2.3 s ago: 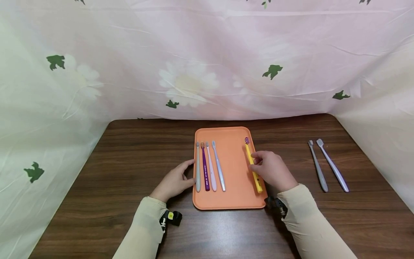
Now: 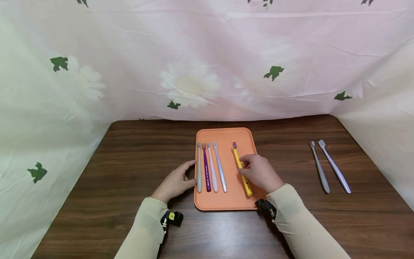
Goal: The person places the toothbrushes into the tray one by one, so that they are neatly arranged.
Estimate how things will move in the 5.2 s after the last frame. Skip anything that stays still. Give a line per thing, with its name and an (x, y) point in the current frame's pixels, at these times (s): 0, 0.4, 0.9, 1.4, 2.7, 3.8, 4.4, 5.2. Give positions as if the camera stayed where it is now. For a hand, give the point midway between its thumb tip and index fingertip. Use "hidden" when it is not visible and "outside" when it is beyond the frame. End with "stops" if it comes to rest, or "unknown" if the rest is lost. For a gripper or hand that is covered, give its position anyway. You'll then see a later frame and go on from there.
yellow toothbrush: (241, 170) (240, 169) (238, 169) (235, 168) (231, 167) (227, 167) stops
right hand: (242, 167) (241, 166) (238, 166) (236, 165) (231, 165) stops

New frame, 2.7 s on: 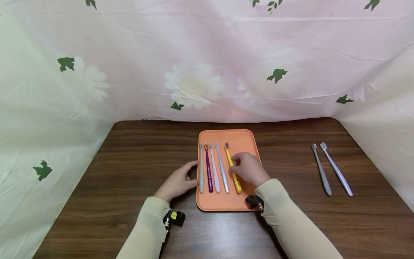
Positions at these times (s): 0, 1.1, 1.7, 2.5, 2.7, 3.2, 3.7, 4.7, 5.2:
right hand: (233, 166) (229, 166) (229, 166) (230, 167) (231, 166) (235, 164) (241, 166) (255, 166) (260, 163)

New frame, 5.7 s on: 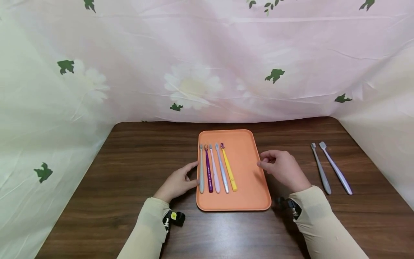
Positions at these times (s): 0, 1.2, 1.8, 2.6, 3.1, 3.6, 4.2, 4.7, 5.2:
right hand: (264, 162) (270, 159) (273, 158) (279, 156) (282, 155) (286, 153) (290, 152) (292, 152) (294, 152)

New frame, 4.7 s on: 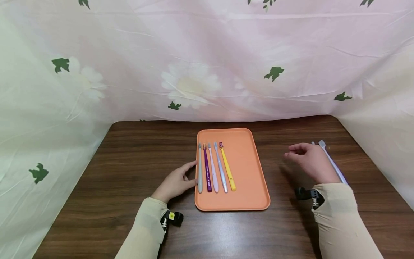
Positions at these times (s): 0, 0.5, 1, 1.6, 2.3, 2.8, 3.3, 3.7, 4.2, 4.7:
right hand: (291, 151) (293, 151) (297, 151) (300, 151) (303, 151) (306, 151) (308, 151) stops

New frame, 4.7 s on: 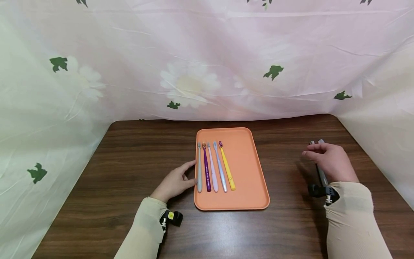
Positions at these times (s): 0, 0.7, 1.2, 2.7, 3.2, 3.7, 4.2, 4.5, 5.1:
right hand: (310, 151) (313, 151) (314, 152) (318, 154) (320, 155) (322, 156) stops

